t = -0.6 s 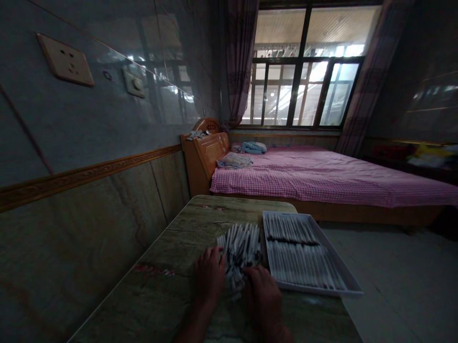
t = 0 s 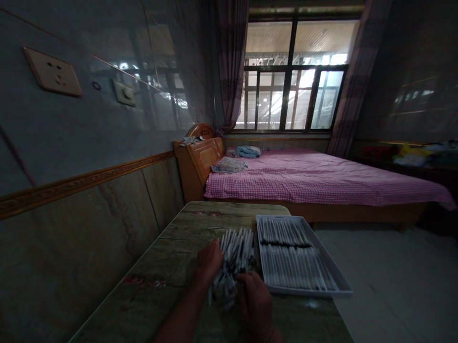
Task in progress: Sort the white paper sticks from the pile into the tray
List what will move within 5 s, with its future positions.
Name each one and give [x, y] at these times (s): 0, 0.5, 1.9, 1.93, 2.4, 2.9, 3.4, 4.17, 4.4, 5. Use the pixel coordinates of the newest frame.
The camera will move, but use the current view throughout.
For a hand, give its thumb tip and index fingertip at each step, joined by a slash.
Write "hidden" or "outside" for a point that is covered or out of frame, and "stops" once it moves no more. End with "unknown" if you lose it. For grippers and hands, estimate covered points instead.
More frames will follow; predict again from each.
white translucent pen barrel: hidden hidden [225, 270] [225, 270] [226, 272] [233, 278] [232, 266] [222, 281] [223, 279] [208, 274]
left hand: [219, 252]/[220, 246] [211, 258]/[216, 252] [212, 271]/[219, 272] [212, 272]/[219, 272] [212, 272]/[220, 271] [222, 281]/[229, 279] [217, 269]/[214, 258] [228, 284]/[229, 286] [226, 280]/[227, 280] [208, 260]/[206, 263]
right hand: [242, 284]/[236, 282] [251, 282]/[243, 279] [271, 268]/[265, 270] [271, 268]/[265, 270] [268, 270]/[261, 273] [247, 281]/[249, 266] [249, 278]/[248, 276] [235, 302]/[241, 299] [232, 294]/[240, 297] [230, 294]/[223, 290]

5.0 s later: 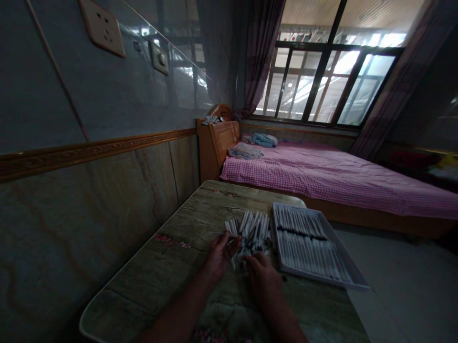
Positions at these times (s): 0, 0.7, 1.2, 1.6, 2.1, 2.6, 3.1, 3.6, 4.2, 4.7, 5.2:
white translucent pen barrel: [230, 244] [234, 238] [236, 241] [237, 243] [237, 243] [240, 246] stops
left hand: [231, 232]/[230, 235] [236, 236]/[233, 237] [243, 243]/[240, 241] [246, 244]/[241, 242] [246, 245]/[241, 243] [250, 249]/[244, 248] [249, 247]/[244, 246] [250, 248]/[245, 248] [249, 246]/[244, 247] [251, 248]/[246, 249] [252, 250]/[247, 251]
right hand: [250, 265]/[243, 261] [253, 268]/[244, 265] [259, 251]/[259, 248] [256, 250]/[255, 247] [256, 253]/[253, 252] [260, 257]/[254, 263] [258, 255]/[254, 262] [260, 255]/[255, 264] [256, 255]/[255, 264] [258, 257]/[254, 268] [257, 258]/[252, 268]

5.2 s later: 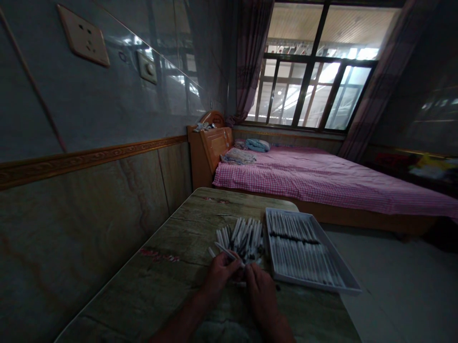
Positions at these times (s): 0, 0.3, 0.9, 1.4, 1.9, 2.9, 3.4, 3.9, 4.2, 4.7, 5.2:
white translucent pen barrel: [230, 255] [230, 254] [243, 273] [241, 247] [233, 255] [232, 258] [276, 233] [320, 232] hidden hidden hidden
white translucent pen barrel: hidden hidden [218, 264] [217, 275] [217, 275] [217, 275] [217, 275] [217, 275] [217, 275] [217, 275] [213, 270]
left hand: [243, 260]/[238, 261] [244, 261]/[239, 261] [239, 288]/[245, 285] [219, 241]/[216, 238] [214, 238]/[211, 236] [222, 243]/[221, 237] [205, 234]/[205, 231] [209, 236]/[208, 233] [209, 236]/[207, 233] [192, 237]/[194, 232] [195, 238]/[198, 235]
right hand: [248, 269]/[244, 279] [251, 269]/[246, 280] [259, 260]/[254, 264] [253, 263]/[250, 266] [246, 267]/[244, 272] [243, 270]/[241, 282] [284, 245]/[282, 248] [325, 237]/[323, 240] [322, 235]/[321, 237] [251, 271]/[244, 268] [236, 277]/[228, 276]

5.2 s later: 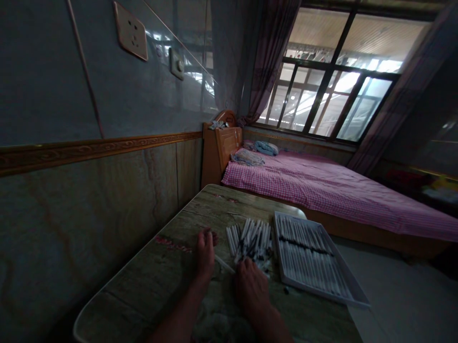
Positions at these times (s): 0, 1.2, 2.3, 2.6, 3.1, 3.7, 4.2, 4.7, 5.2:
white translucent pen barrel: [225, 265] [254, 249] [244, 251] [242, 251] [259, 250] [260, 251] [258, 251] [255, 255] [249, 251]
thin dark pen refill: hidden hidden [224, 225] [224, 225] [236, 234] [231, 234] [230, 236] [229, 243] hidden
left hand: [209, 232]/[210, 229] [232, 247]/[232, 251] [229, 233]/[228, 234] [231, 235]/[231, 236] [225, 237]/[226, 236] [218, 234]/[219, 234] [217, 234]/[218, 235] [217, 237]/[217, 239] [240, 252]/[237, 231]
right hand: [246, 275]/[238, 273] [259, 263]/[255, 256] [253, 266]/[248, 266] [252, 267]/[248, 265] [268, 261]/[264, 258] [270, 262]/[267, 258] [269, 263]/[266, 258] [268, 264]/[265, 259] [258, 263]/[255, 259]

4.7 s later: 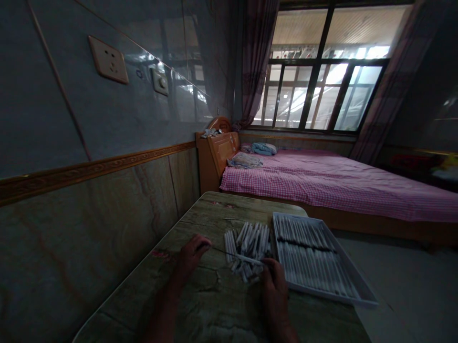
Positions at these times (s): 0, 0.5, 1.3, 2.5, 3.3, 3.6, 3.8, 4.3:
white translucent pen barrel: [250, 260] [242, 257] [238, 260] [263, 282] stops
left hand: [210, 245]/[211, 247] [233, 258]/[231, 237] [240, 258]/[240, 259] [254, 284]/[259, 285] stops
right hand: [265, 268]/[262, 263] [253, 268]/[251, 265] [279, 292]/[271, 289] [286, 288]/[282, 284] [283, 291]/[277, 288] [285, 289]/[279, 284] [283, 290]/[279, 285] [282, 291]/[276, 289]

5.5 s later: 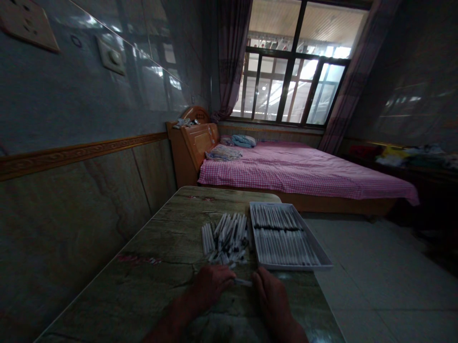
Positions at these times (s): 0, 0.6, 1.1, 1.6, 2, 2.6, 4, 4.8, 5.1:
white translucent pen barrel: [243, 282] [241, 279] [243, 285] [240, 281] [241, 283] [248, 254] [232, 263] [234, 269] [241, 262]
left hand: [232, 280]/[236, 282] [231, 279]/[234, 281] [232, 283]/[234, 284] [231, 282]/[233, 282] [231, 282]/[233, 283] [229, 266]/[233, 262] [217, 246]/[215, 245] [220, 250]/[219, 248] [205, 238]/[212, 237]
right hand: [255, 274]/[254, 285] [253, 276]/[252, 286] [253, 276]/[252, 291] [252, 279]/[249, 294] [252, 278]/[250, 293] [263, 266]/[257, 266] [246, 282]/[239, 275] [245, 281]/[239, 285] [248, 279]/[242, 283]

